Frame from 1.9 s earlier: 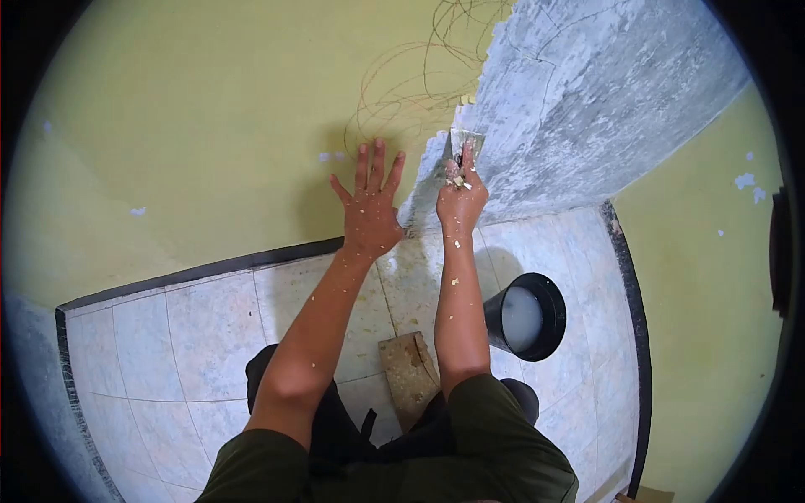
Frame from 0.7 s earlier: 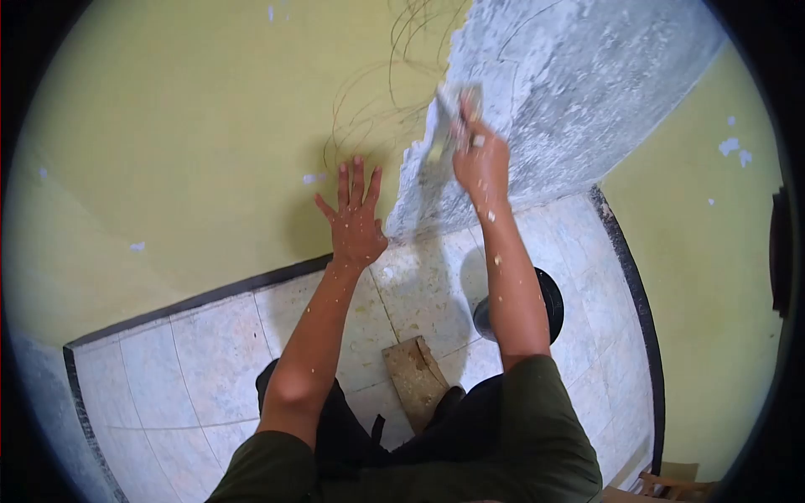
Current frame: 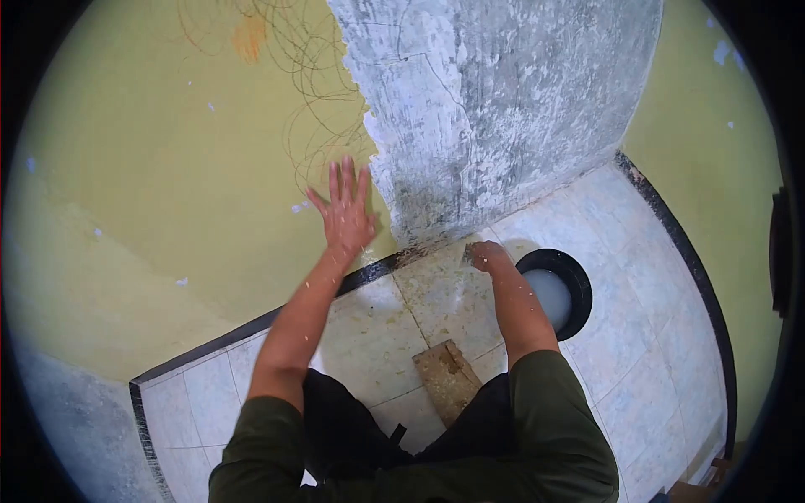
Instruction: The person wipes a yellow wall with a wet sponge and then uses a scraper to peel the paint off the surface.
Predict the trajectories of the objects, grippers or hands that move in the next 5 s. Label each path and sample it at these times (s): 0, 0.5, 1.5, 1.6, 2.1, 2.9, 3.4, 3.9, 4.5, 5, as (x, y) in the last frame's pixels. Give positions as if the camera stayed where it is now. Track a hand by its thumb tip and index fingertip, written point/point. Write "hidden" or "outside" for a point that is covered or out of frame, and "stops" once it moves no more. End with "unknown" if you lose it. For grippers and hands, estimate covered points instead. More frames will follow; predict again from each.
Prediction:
metal paint scraper: (473, 254) (454, 223) (431, 165) (431, 162) (395, 178) (392, 167) (390, 158) (371, 126) (397, 169) (399, 174)
left hand: (375, 220)/(369, 170) (361, 275)/(376, 236) (363, 263)/(360, 217) (362, 263)/(359, 217) (374, 205)/(357, 162) (360, 204)/(354, 163) (364, 209)/(357, 167) (353, 214)/(349, 168) stops
right hand: (476, 260)/(474, 254) (457, 232)/(449, 217) (425, 196)/(426, 176) (424, 198)/(424, 176) (398, 206)/(393, 170) (399, 196)/(391, 166) (397, 180)/(388, 158) (382, 166)/(370, 136) (400, 188)/(393, 167) (399, 190)/(398, 173)

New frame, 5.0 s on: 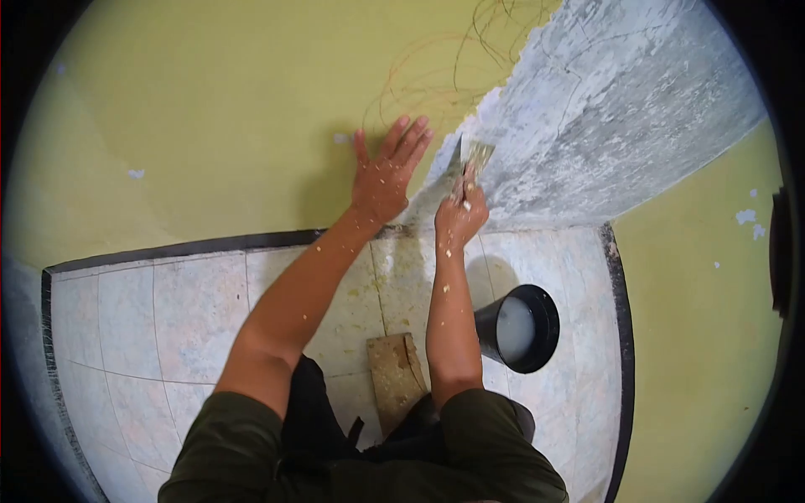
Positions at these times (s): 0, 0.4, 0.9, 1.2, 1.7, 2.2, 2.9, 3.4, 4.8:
metal paint scraper: (474, 162) (476, 157) (485, 144) (482, 148) (478, 144) (497, 126) (530, 79) (456, 241) (502, 330)
right hand: (465, 179)/(473, 161) (470, 181)/(474, 157) (475, 170)/(480, 143) (474, 168)/(479, 145) (471, 176)/(476, 146) (487, 154)/(495, 123) (513, 116)/(524, 86) (462, 254)/(454, 237) (500, 337)/(499, 337)

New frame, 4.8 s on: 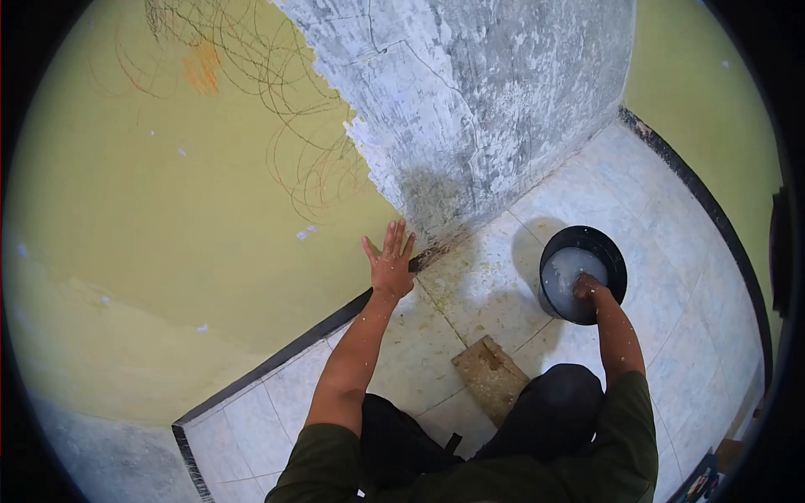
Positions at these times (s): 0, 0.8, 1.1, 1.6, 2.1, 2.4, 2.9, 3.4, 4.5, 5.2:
metal paint scraper: (576, 284) (469, 144) (378, 141) (379, 141) (354, 100) (381, 138) (378, 129) (371, 116) (361, 98) (367, 108)
left hand: (412, 275)/(414, 232) (360, 146)/(325, 118) (339, 139)/(323, 109) (337, 140)/(321, 111) (337, 142)/(315, 112) (340, 143)/(312, 114) (341, 145)/(313, 116) (341, 147)/(312, 117) (339, 158)/(312, 120) (335, 158)/(312, 121)
right hand: (576, 292)/(577, 292) (508, 193)/(475, 149) (396, 171)/(375, 137) (396, 175)/(374, 143) (375, 138)/(351, 110) (399, 168)/(376, 138) (395, 163)/(373, 133) (391, 148)/(372, 122) (386, 139)/(363, 112) (389, 144)/(366, 115)

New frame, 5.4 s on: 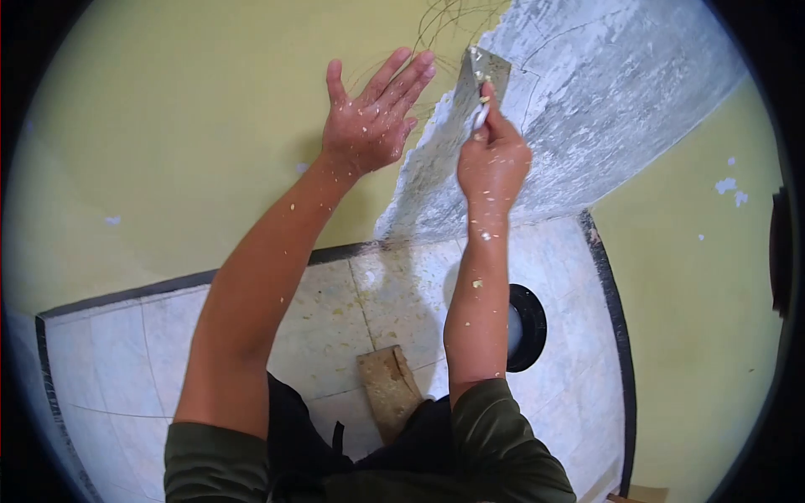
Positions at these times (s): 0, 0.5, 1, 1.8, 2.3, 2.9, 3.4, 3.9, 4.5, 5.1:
metal paint scraper: (488, 82) (458, 140) (451, 137) (470, 122) (459, 123) (495, 62) (469, 115) (474, 94) (473, 106) (470, 117)
left hand: (411, 121)/(433, 75) (406, 148)/(410, 92) (403, 150)/(414, 93) (391, 151)/(414, 94) unknown
right hand: (480, 131)/(485, 90) (451, 180)/(457, 144) (449, 176)/(453, 137) (461, 172)/(465, 127) (450, 175)/(452, 131) (487, 109)/(494, 68) (465, 159)/(465, 126) (462, 145)/(470, 100) (463, 151)/(469, 111) (469, 159)/(470, 123)

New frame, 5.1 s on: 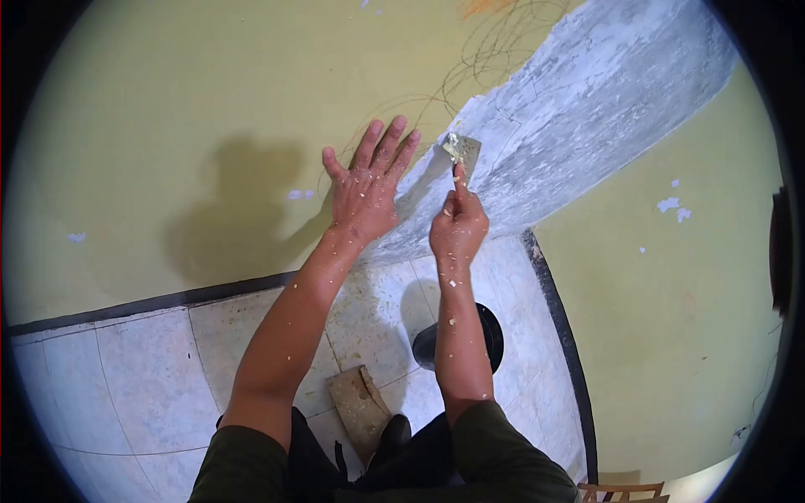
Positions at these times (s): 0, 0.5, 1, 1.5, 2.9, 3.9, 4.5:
metal paint scraper: (462, 158) (501, 106) (459, 164) (438, 190) (466, 216) (495, 129) (493, 119)
left hand: (387, 195)/(415, 136) (393, 193)/(414, 136) (446, 187)/(430, 163) (405, 195)/(407, 198) (480, 79)/(526, 41) (482, 81)/(524, 37) unknown
right hand: (457, 196)/(462, 164) (487, 149)/(488, 125) (436, 192)/(454, 164) (424, 222)/(437, 192) (456, 249)/(471, 209) (485, 152)/(491, 127) (488, 141)/(493, 119)

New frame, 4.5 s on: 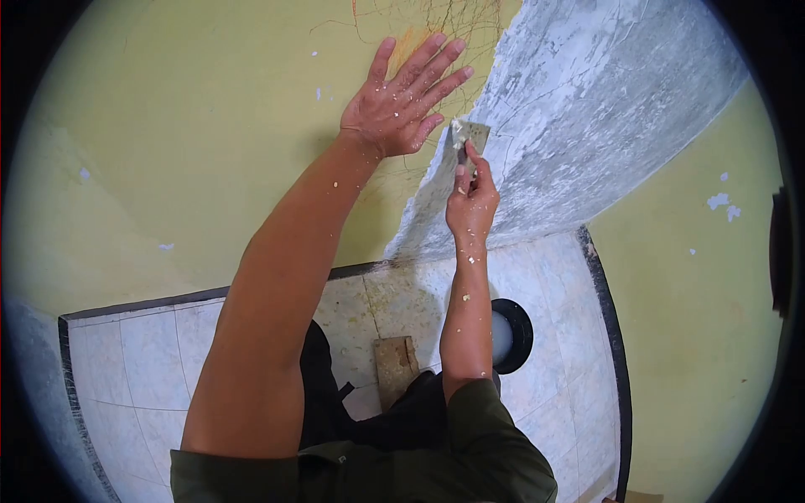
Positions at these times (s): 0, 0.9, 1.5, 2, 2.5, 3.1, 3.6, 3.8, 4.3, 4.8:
metal paint scraper: (468, 143) (473, 140) (472, 137) (482, 140) (475, 148) (477, 139) (478, 145) (491, 124) (477, 142) (484, 133)
right hand: (463, 164)/(469, 143) (465, 165)/(471, 144) (468, 164)/(475, 142) (477, 156)/(484, 137) (468, 167)/(474, 150) (471, 157)/(477, 139) (473, 165)/(481, 141) (485, 154)/(491, 131) (475, 163)/(482, 143) (479, 156)/(486, 136)

